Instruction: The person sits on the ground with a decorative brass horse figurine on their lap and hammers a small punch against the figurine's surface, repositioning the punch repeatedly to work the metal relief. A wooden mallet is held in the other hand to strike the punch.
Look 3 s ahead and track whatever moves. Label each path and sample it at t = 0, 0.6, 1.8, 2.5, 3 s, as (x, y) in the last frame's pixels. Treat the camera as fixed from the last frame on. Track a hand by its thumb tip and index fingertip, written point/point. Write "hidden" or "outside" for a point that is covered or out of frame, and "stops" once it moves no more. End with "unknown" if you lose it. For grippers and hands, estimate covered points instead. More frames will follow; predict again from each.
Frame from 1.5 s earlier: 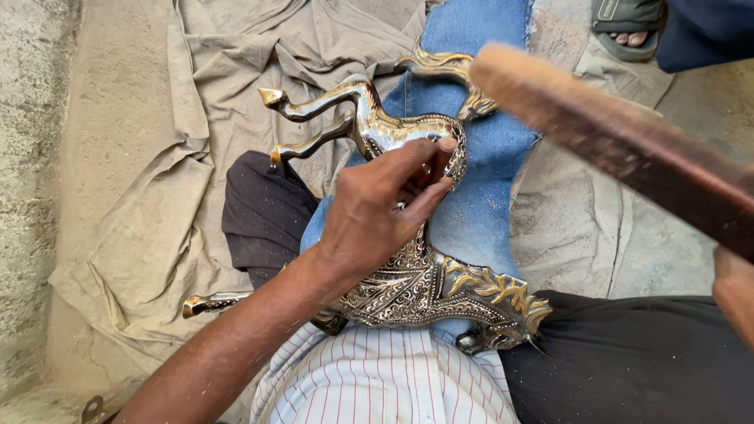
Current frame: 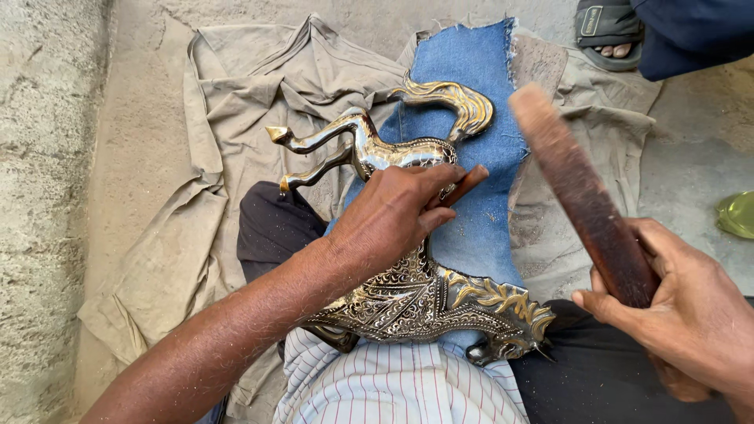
dark wooden stick mallet: (603, 233) (669, 169) (657, 174) (620, 194) (612, 209)
right hand: (582, 300)/(608, 258) (591, 260)/(612, 238) (586, 261)/(605, 243) (598, 268)/(615, 243) (622, 283)/(644, 262)

